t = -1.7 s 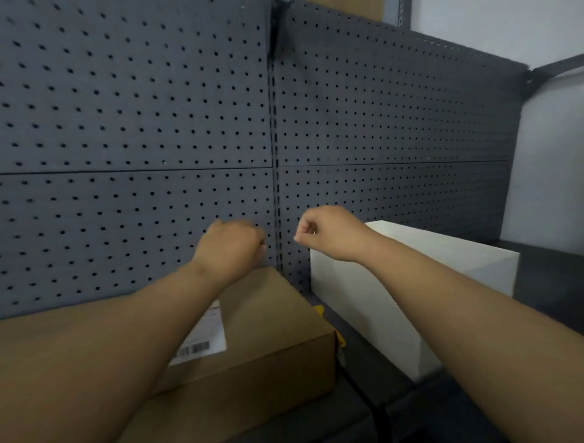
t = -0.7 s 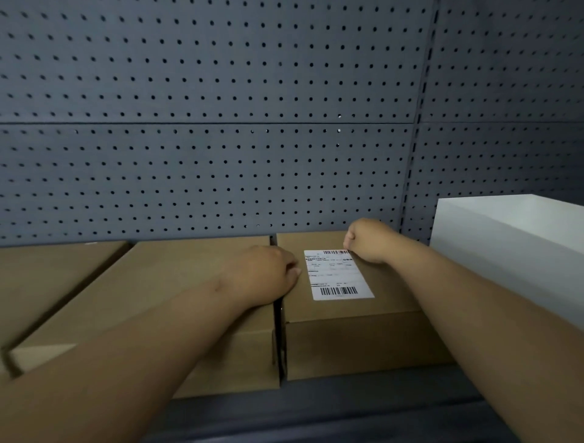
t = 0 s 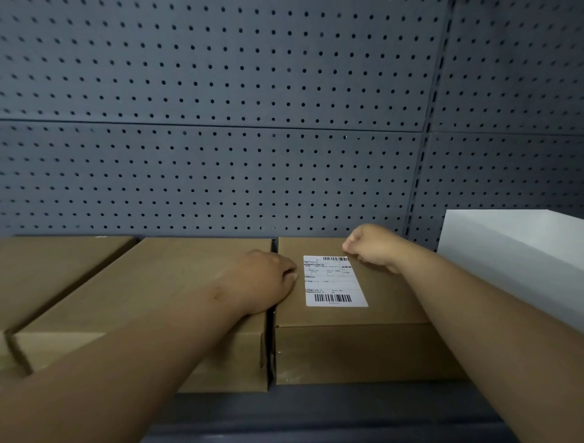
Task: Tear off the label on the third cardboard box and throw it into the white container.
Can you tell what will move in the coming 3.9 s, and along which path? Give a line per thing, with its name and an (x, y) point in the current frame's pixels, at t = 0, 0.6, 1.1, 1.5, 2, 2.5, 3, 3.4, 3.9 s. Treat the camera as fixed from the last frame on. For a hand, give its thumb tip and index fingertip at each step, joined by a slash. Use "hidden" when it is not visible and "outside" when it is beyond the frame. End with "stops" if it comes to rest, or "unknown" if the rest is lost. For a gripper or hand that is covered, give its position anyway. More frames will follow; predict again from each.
right hand: (346, 247)/(349, 252) (355, 252)/(346, 254) (341, 248)/(344, 252) (337, 251)/(339, 258) (336, 247)/(336, 253) (330, 235)/(338, 240) (304, 256)/(308, 261) (297, 258)/(311, 265) (296, 204)/(303, 221)

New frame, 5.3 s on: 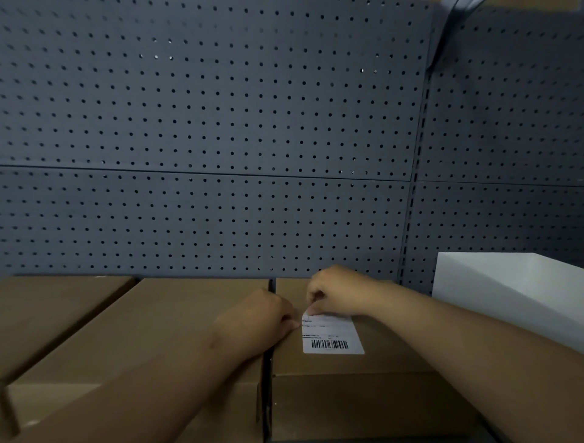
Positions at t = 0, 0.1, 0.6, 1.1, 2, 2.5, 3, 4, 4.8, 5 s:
white barcode shipping label: (329, 329) (330, 332) (331, 258) (306, 261) (272, 260) (276, 281) (273, 277) (266, 276) (278, 288) (282, 293)
left hand: (301, 313)/(294, 316) (300, 315)/(293, 320) (300, 298)/(289, 307) (323, 247)/(319, 257) (277, 256)/(272, 238) (284, 279)/(273, 252) (279, 278)/(271, 246) (274, 275)/(268, 257) (291, 278)/(279, 263) (292, 282)/(280, 269)
right hand: (304, 310)/(307, 308) (302, 314)/(308, 314) (342, 218)/(344, 227) (319, 229)/(319, 246) (344, 298)/(346, 302) (353, 295)/(353, 305) (325, 296)/(328, 310) (307, 293)/(310, 307) (340, 319)/(341, 331) (308, 353)/(306, 358)

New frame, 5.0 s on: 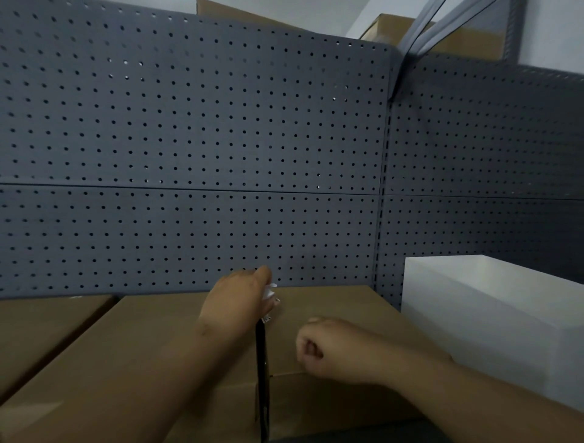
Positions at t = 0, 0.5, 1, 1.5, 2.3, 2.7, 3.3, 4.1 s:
white barcode shipping label: (271, 300) (267, 300) (251, 289) (250, 290) (323, 279) (450, 258) (528, 275) (532, 292)
left hand: (280, 289)/(268, 278) (273, 287)/(267, 281) (253, 284)/(247, 277) (250, 284)/(246, 275) (328, 276)/(321, 262) (455, 252)/(443, 240) (528, 270)/(515, 262) (521, 285)/(518, 288)
right hand: (299, 354)/(297, 358) (324, 315)/(325, 325) (296, 296)/(294, 308) (272, 349)/(270, 351) (438, 291)/(439, 303) (523, 269)/(528, 276) (573, 272)/(578, 281) (567, 277)/(572, 285)

